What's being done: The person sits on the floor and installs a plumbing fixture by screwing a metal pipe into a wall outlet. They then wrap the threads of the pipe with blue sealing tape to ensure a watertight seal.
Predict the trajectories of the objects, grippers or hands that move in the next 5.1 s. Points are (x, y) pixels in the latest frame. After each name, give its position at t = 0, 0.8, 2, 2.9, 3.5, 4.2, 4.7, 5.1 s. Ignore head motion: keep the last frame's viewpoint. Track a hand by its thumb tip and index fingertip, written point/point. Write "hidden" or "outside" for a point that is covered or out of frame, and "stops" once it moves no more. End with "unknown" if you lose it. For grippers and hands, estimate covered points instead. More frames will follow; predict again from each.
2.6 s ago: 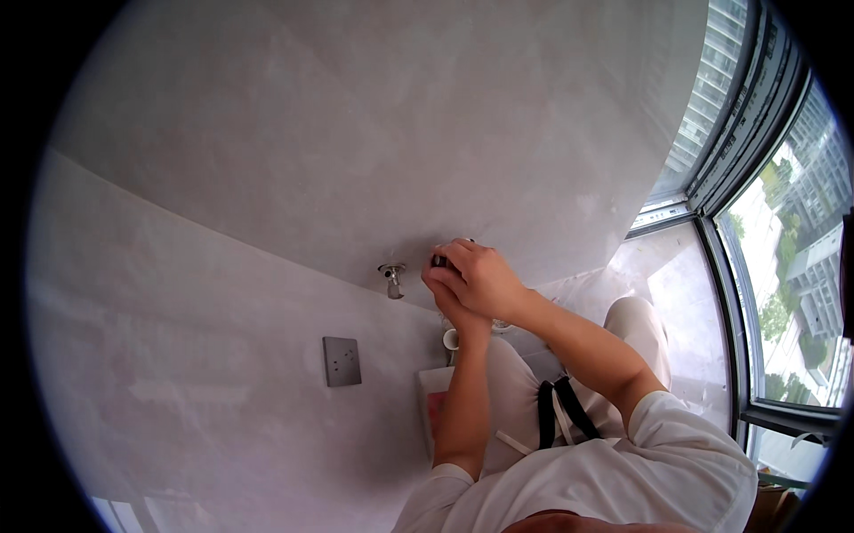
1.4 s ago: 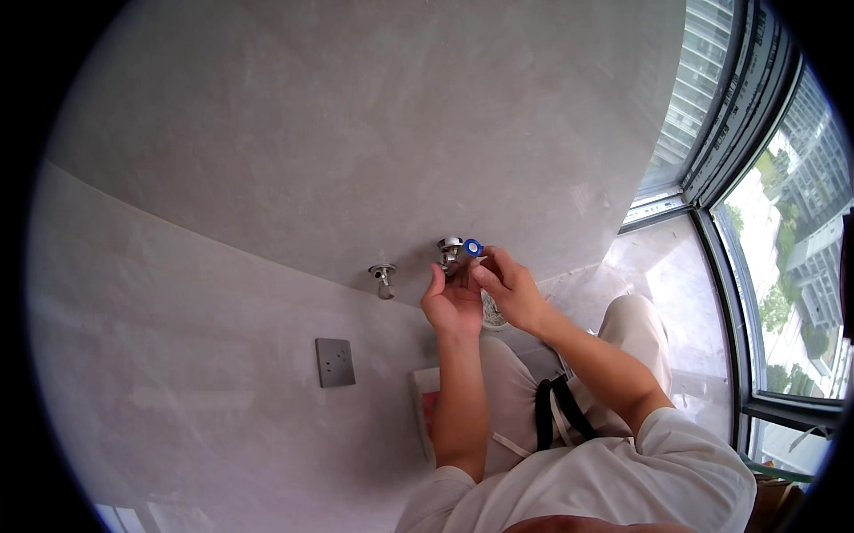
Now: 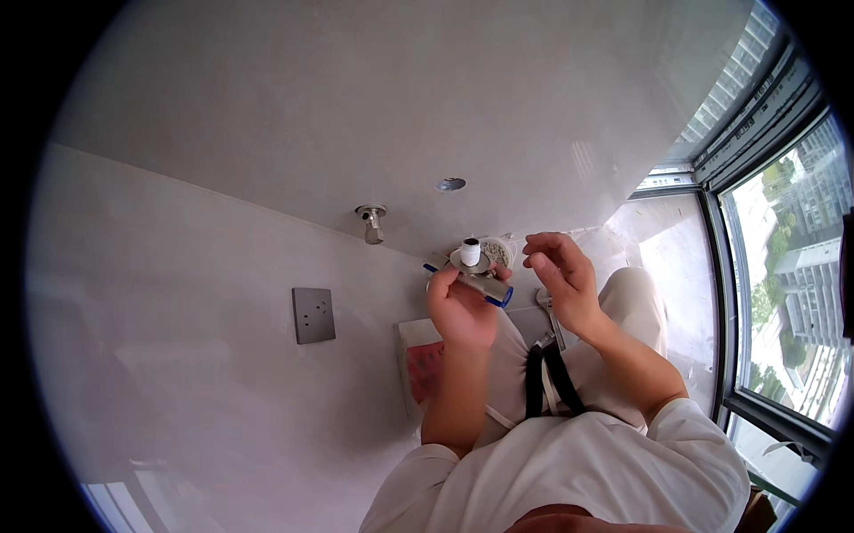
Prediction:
metal valve with blue end caps: (471, 274) (549, 351) hidden hidden hidden hidden outside outside
strip of white sealing tape: (470, 253) (604, 379) hidden hidden hidden hidden outside (148, 526)
left hand: (447, 266)/(470, 251) (555, 354)/(574, 294) unknown
right hand: (532, 262)/(529, 243) (622, 336)/(609, 331) unknown

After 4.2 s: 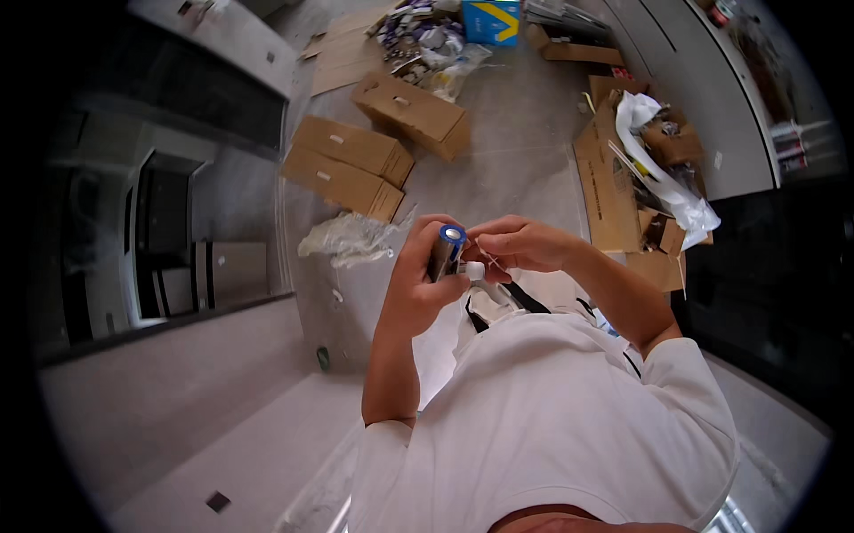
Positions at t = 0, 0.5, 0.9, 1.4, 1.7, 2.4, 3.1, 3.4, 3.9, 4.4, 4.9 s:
metal valve with blue end caps: (448, 253) (473, 47) outside outside outside outside outside outside outside outside outside
strip of white sealing tape: (480, 265) (498, 54) outside outside outside outside outside outside outside outside outside
left hand: (461, 276)/(455, 244) (476, 38)/(484, 44) outside outside outside outside outside outside outside outside outside
right hand: (477, 250)/(451, 252) (508, 53)/(502, 60) outside outside outside outside outside outside outside outside outside

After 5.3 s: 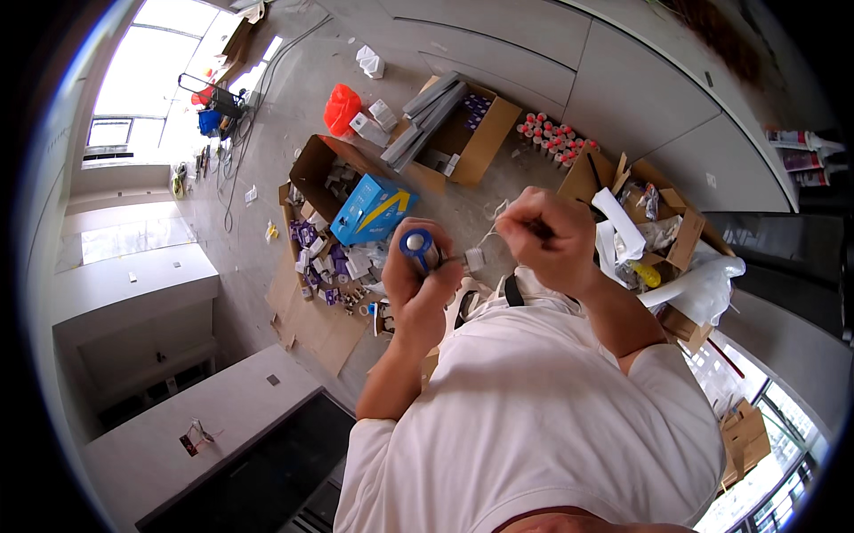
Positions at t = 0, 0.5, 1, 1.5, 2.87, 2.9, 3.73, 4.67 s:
metal valve with blue end caps: (426, 255) (422, 251) (449, 264) (431, 275) (478, 279) (480, 278) (481, 283) (409, 263)
strip of white sealing tape: (492, 228) (501, 215) (491, 277) (538, 227) (502, 282) (505, 283) hidden hidden
left hand: (449, 266)/(442, 245) (441, 258)/(439, 244) (465, 285)/(467, 260) (447, 279)/(443, 262) (467, 250)/(495, 254) (468, 247)/(496, 250) (466, 260)/(488, 246) (405, 246)/(405, 237)
right hand: (506, 223)/(509, 223) (559, 190)/(553, 194) (493, 263)/(491, 270) (558, 208)/(553, 214) (517, 271)/(513, 266) stops

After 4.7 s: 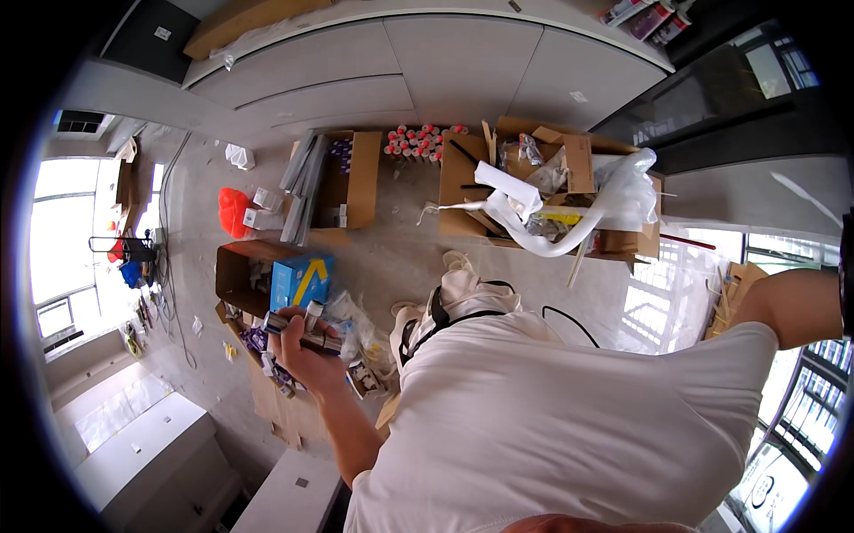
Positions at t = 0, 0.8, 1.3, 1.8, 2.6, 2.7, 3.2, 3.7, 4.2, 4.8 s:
metal valve with blue end caps: (304, 332) (475, 270) (490, 231) (455, 254) (384, 355) (377, 353) (351, 321) (324, 300) (334, 306) (329, 332)
strip of white sealing tape: hidden hidden (489, 96) (446, 206) (385, 237) (388, 215) (702, 146) (580, 135) hidden hidden
left hand: (293, 320)/(291, 313) (489, 293)/(490, 277) (489, 259)/(496, 251) (455, 266)/(453, 242) (394, 355)/(395, 339) (388, 352)/(389, 336) (361, 319)/(359, 315) (315, 297)/(325, 284) (299, 281)/(322, 276) (353, 324)/(343, 318)

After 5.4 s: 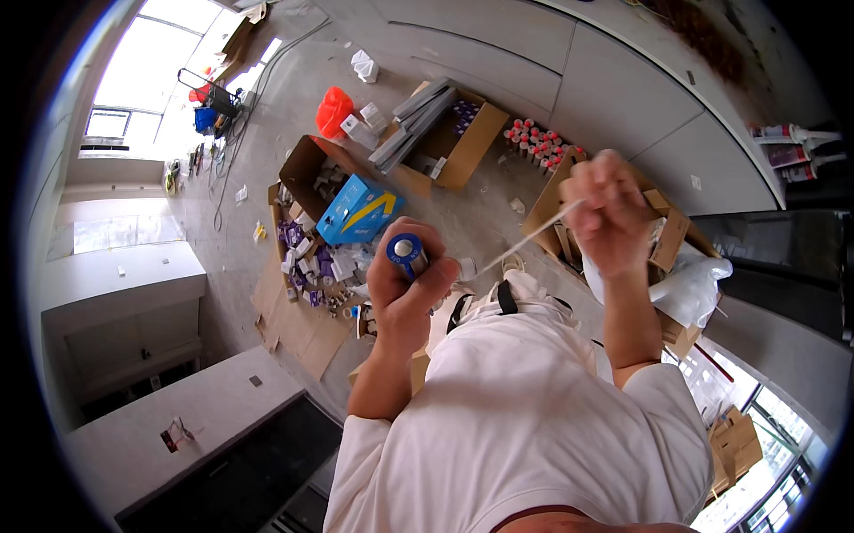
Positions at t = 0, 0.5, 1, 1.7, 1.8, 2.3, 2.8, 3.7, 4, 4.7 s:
metal valve with blue end caps: (414, 264) (319, 252) (451, 291) (422, 255) (422, 255) (440, 263) (419, 253) (429, 272) (406, 270) (439, 277)
left hand: (447, 267)/(434, 255) (370, 255)/(350, 243) (490, 277)/(449, 251) (429, 238)/(433, 234) (433, 243)/(433, 238) (474, 263)/(446, 259) (460, 255)/(436, 257) (463, 271)/(449, 268) (409, 241)/(416, 242) (436, 240)/(450, 251)
right hand: (619, 185)/(606, 179) (791, 220)/(787, 215) (488, 260)/(486, 250) (523, 237)/(527, 236) (540, 204)/(546, 201) (497, 272)/(495, 262) (495, 270)/(490, 254) (513, 263)/(519, 255) (523, 279)/(521, 271) (485, 260)/(480, 260)

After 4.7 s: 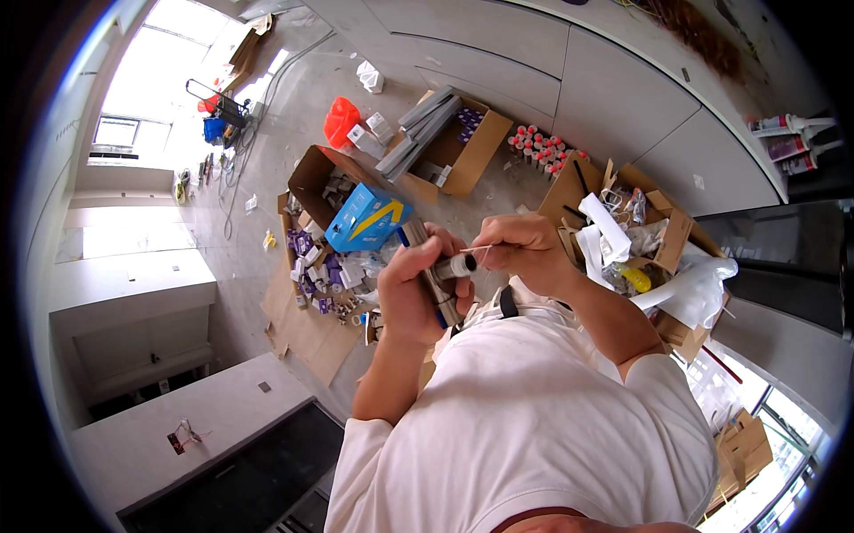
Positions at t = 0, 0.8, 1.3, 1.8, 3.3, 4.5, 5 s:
metal valve with blue end caps: (434, 273) (406, 255) (420, 252) (402, 263) (388, 272) (384, 370) (403, 403)
left hand: (430, 237)/(444, 249) (401, 225)/(409, 230) (447, 246)/(432, 247) (420, 245)/(413, 247) (421, 264)/(406, 265) (392, 366)/(392, 373) (407, 396)/(408, 401)
right hand: (478, 256)/(474, 257) (457, 247)/(456, 230) (471, 237)/(475, 233) (499, 215)/(498, 214) (662, 164)/(657, 156) (705, 208)/(714, 213) (511, 172)/(518, 162)

